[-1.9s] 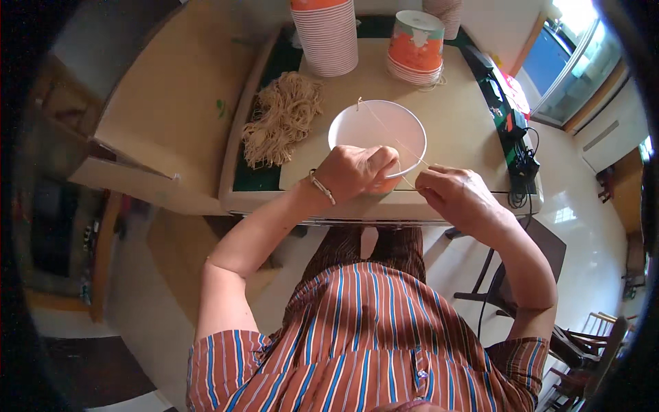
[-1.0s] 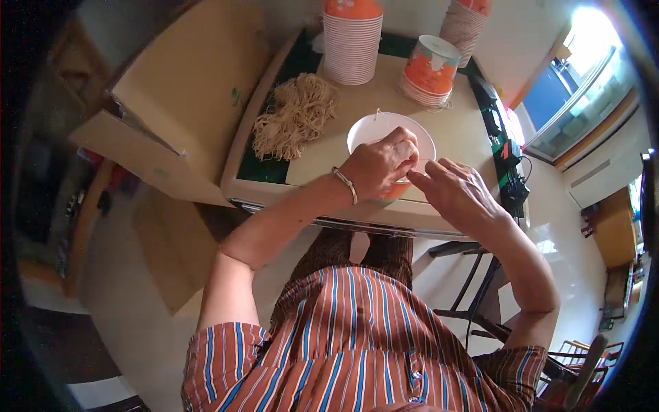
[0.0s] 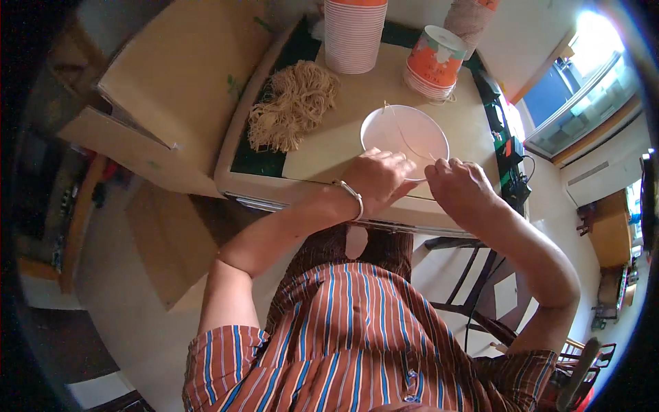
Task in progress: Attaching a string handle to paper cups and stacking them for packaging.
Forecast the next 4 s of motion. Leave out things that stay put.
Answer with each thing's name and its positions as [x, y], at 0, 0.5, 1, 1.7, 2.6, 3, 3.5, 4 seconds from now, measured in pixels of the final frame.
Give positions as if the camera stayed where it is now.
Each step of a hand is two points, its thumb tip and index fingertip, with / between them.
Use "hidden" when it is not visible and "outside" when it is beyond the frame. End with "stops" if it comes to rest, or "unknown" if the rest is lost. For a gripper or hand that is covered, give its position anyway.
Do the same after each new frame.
beige string handle: [405, 142] [427, 133] [428, 135] [428, 136] [424, 138] [418, 134] stops
left hand: [414, 180]/[410, 170] [407, 177]/[406, 170] [432, 194]/[436, 179] [426, 190]/[431, 193] [429, 198]/[431, 200] [424, 190]/[424, 183] [426, 174]/[423, 168] [426, 174]/[426, 166]

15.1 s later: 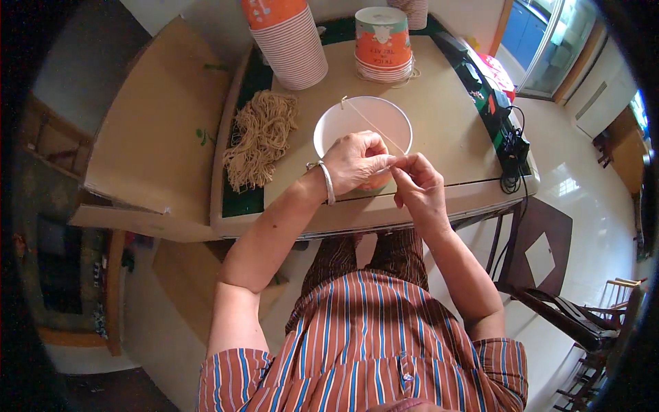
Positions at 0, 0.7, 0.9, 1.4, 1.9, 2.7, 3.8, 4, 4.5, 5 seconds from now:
left hand: [393, 159]/[382, 162] [392, 154]/[383, 164] [390, 155]/[384, 163] [383, 150]/[379, 156] [382, 162]/[383, 157] [381, 169]/[379, 162] [379, 157]/[378, 155] [380, 158]/[380, 156] [385, 161]/[388, 153] [392, 171]/[393, 160]

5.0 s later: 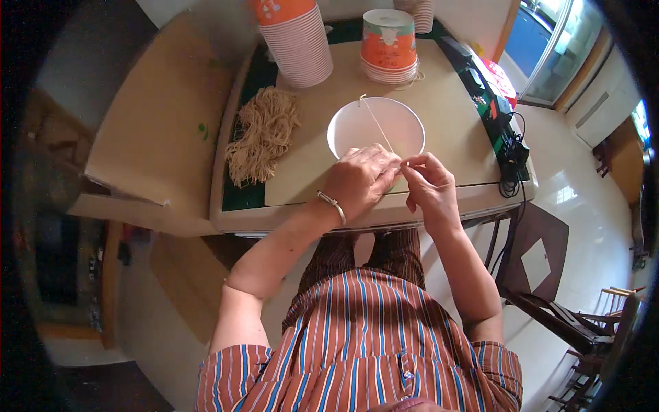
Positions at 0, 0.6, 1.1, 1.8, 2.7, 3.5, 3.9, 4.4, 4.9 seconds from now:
beige string handle: [382, 130] [382, 129] [382, 128] [390, 131] [396, 132] [402, 129] [400, 130] stops
right hand: [405, 167]/[404, 167] [415, 167]/[410, 169] [416, 172]/[415, 165] [417, 176]/[418, 161] [415, 177]/[409, 180] [408, 178]/[409, 177] [411, 178]/[415, 178] [407, 175]/[415, 170] [406, 174]/[408, 168]

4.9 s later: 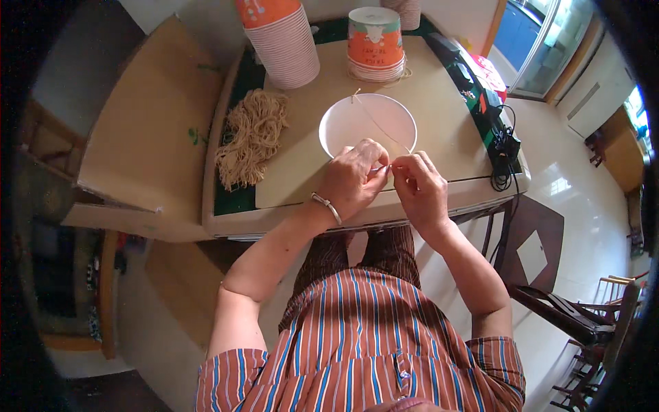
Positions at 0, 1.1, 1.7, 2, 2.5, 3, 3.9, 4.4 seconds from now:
beige string handle: [383, 129] [378, 128] [376, 128] [374, 125] [372, 124] [383, 116] [386, 111] [389, 112]
left hand: [384, 170]/[381, 161] [394, 168]/[392, 162] [393, 169]/[391, 164] [392, 168]/[390, 162] [397, 166]/[399, 157] [398, 172]/[400, 165] [398, 172]/[399, 161] [397, 164]/[394, 158]
right hand: [395, 171]/[397, 165] [404, 175]/[407, 165] [402, 169]/[406, 168] [406, 172]/[409, 167] [424, 167]/[405, 146] [425, 161]/[402, 136] [430, 146]/[416, 133] [428, 146]/[418, 137]

